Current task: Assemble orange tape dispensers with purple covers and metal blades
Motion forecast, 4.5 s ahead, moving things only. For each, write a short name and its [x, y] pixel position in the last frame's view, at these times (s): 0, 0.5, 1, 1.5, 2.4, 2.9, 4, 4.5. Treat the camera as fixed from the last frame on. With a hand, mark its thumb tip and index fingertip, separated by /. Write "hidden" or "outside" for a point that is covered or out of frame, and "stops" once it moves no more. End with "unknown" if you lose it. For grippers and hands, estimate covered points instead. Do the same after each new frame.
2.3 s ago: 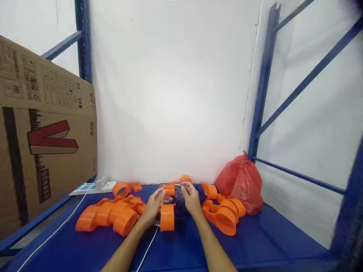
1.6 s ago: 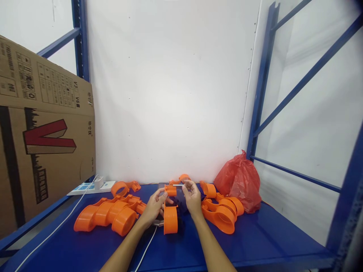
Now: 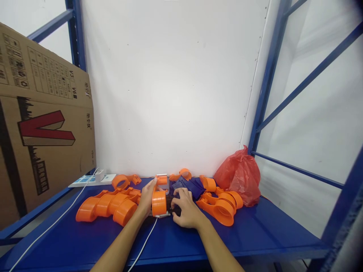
orange tape dispenser body: [160, 198] [161, 200] [167, 206] [173, 213] [172, 218] [165, 214] [166, 214] [167, 216]
thin metal blade: [162, 175] [163, 177] [169, 181] [171, 185] [167, 185] stops
small black roller: hidden [176, 204] [182, 187] [178, 186] [174, 191] [167, 188] stops
left hand: [157, 178]/[160, 187] [159, 179]/[161, 188] [166, 184]/[168, 188] [171, 190]/[173, 190] [173, 194]/[174, 193] [168, 187]/[168, 190] [170, 190]/[168, 191] [171, 192]/[169, 194]
right hand: [175, 213]/[173, 208] [175, 210]/[172, 205] [181, 189]/[178, 183] [181, 190]/[177, 185] [178, 193]/[174, 187] [178, 195]/[171, 189] [183, 193]/[175, 187] [180, 191]/[176, 184]

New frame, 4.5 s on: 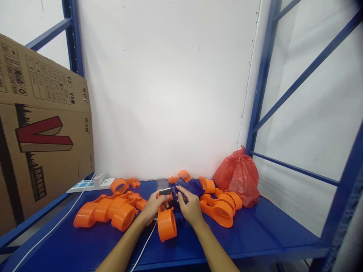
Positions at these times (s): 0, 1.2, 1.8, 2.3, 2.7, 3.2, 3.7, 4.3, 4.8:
orange tape dispenser body: [166, 219] [168, 218] [168, 226] [164, 226] [164, 218] [159, 205] [159, 205] [170, 205] [170, 210]
small purple clip: [175, 193] [171, 197] [172, 196] [172, 194] [168, 189] [152, 182] [153, 182] [159, 187] [159, 189]
purple plastic cover: hidden hidden hidden hidden hidden [191, 187] [192, 186] [178, 188] [179, 193]
left hand: [170, 194]/[168, 197] [169, 193]/[169, 194] [174, 201]/[174, 188] [173, 197]/[177, 193] [166, 188]/[174, 191] [153, 179]/[164, 185] [154, 180]/[163, 186] [161, 184]/[169, 185] [163, 189]/[169, 185]
right hand: [179, 193]/[175, 187] [175, 199]/[168, 187] [176, 191]/[171, 189] [173, 194]/[174, 192] [180, 187]/[176, 189] [188, 194]/[188, 191] [190, 191]/[189, 192] [188, 183]/[186, 182] [186, 181]/[177, 188]

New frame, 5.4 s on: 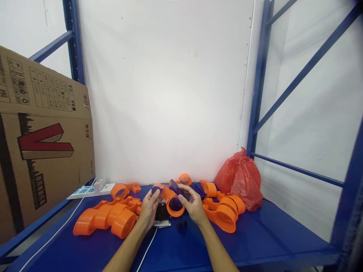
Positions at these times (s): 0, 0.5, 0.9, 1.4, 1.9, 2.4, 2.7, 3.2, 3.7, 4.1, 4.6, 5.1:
orange tape dispenser body: [172, 201] [174, 205] [174, 205] [163, 195] [158, 194] [156, 195] [156, 195] [171, 202] [177, 206] [171, 192] [172, 179] [151, 182]
thin metal blade: hidden hidden hidden hidden hidden hidden hidden hidden [166, 179] [152, 180] hidden hidden
small black roller: hidden hidden hidden hidden hidden hidden hidden hidden [167, 183] [155, 182] [164, 167] hidden
small purple clip: [155, 190] [159, 193] [160, 194] hidden hidden hidden hidden [161, 195] hidden hidden hidden hidden
purple plastic cover: [177, 190] [175, 193] [174, 194] [171, 200] [168, 201] [167, 201] [166, 201] [176, 192] [177, 190] [165, 187] [168, 171] hidden
left hand: [159, 189]/[159, 188] [164, 192]/[164, 188] [165, 193]/[165, 187] [161, 193]/[158, 184] [161, 192]/[156, 186] [160, 192]/[155, 187] [159, 192]/[154, 187] [158, 192]/[162, 184] [171, 202]/[173, 188] [163, 190]/[162, 187] [156, 180]/[153, 175] [127, 182]/[122, 178]
right hand: [179, 194]/[178, 186] [177, 197]/[174, 190] [177, 197]/[175, 191] [170, 208]/[172, 189] [168, 208]/[169, 189] [167, 208]/[168, 190] [167, 208]/[169, 190] [178, 198]/[178, 187] [186, 188]/[180, 191] [179, 195]/[178, 184] [177, 178]/[178, 180] [154, 175]/[159, 180]

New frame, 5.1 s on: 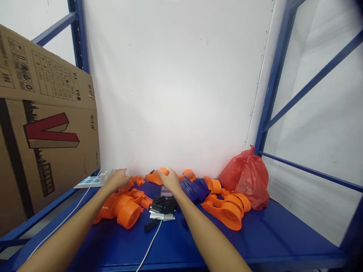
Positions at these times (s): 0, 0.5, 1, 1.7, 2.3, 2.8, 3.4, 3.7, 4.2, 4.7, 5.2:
orange tape dispenser body: [157, 177] [151, 182] [151, 184] [151, 188] stops
orange tape dispenser body: [128, 183] [128, 172] [162, 163] [179, 193] [164, 190] [164, 191] stops
left hand: [131, 175]/[127, 170] [133, 172]/[133, 168] [164, 165]/[161, 161] [174, 182]/[176, 176] [160, 180]/[162, 180] [161, 182]/[163, 177] [161, 182]/[164, 177] [162, 182]/[164, 177] [161, 182]/[163, 174] [162, 182]/[161, 172] [162, 182]/[160, 172]
right hand: [159, 169]/[164, 174] [151, 176]/[154, 183] [164, 170]/[163, 167] [182, 170]/[180, 175] [168, 214]/[166, 209] [169, 219]/[167, 217] [169, 218]/[167, 217] [168, 215]/[169, 216] [169, 214]/[170, 214] [168, 217]/[167, 214] [168, 214]/[169, 212]

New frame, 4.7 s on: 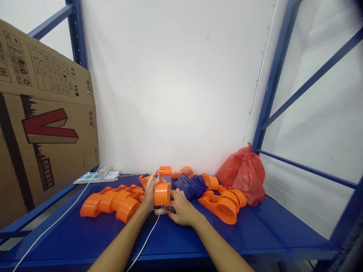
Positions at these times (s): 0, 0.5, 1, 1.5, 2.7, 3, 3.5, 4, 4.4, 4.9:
orange tape dispenser body: [163, 188] [162, 189] [163, 189] [167, 194] [169, 200] [169, 200] [167, 200] [166, 201] [167, 203] [172, 204]
thin metal blade: hidden [164, 209] [174, 196] [183, 179] [182, 177] [183, 176] [182, 178] stops
left hand: [160, 178]/[159, 168] [160, 178]/[159, 169] [160, 178]/[159, 169] [165, 181]/[166, 176] [169, 179]/[171, 178] [168, 179]/[170, 178] [167, 179]/[170, 177] [167, 179]/[170, 177] [169, 181]/[171, 178] [171, 182]/[173, 179]
right hand: [166, 212]/[164, 208] [166, 209]/[167, 207] [174, 195]/[171, 195] [186, 178]/[183, 177] [185, 179]/[183, 180] [184, 179]/[182, 182] [183, 179]/[182, 185] [183, 180]/[184, 187] [183, 182]/[183, 189] [184, 181]/[182, 180]

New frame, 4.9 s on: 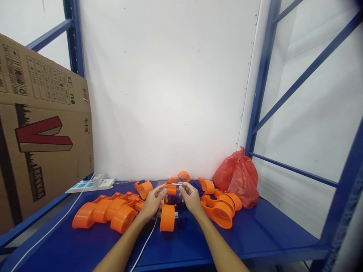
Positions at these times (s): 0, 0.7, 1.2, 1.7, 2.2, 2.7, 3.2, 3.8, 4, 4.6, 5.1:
orange tape dispenser body: [168, 210] [168, 209] [167, 212] [156, 204] [156, 204] [158, 205] [166, 209] [169, 213] [169, 214] [162, 205] [163, 210]
thin metal blade: [176, 184] [174, 182] [170, 185] [162, 180] [162, 179] [163, 180] [167, 182] [170, 185] [170, 186] [167, 184] [164, 183]
small black roller: hidden hidden hidden hidden hidden [172, 204] [178, 184] [172, 188] [171, 189] [163, 183] [165, 186]
left hand: [167, 188]/[169, 185] [166, 187]/[169, 184] [166, 189]/[170, 186] [157, 181]/[159, 188] [157, 181]/[156, 190] [159, 183]/[158, 191] [164, 186]/[166, 185] [168, 190]/[169, 187] [169, 191]/[169, 188] [159, 183]/[161, 192] [167, 191]/[165, 190]
right hand: [180, 186]/[178, 186] [182, 186]/[178, 185] [177, 190]/[173, 186] [176, 193]/[172, 190] [172, 212]/[173, 206] [171, 207]/[169, 203] [182, 188]/[181, 185] [177, 192]/[174, 189] [177, 192]/[173, 188] [178, 197]/[176, 192] [178, 203]/[175, 198]

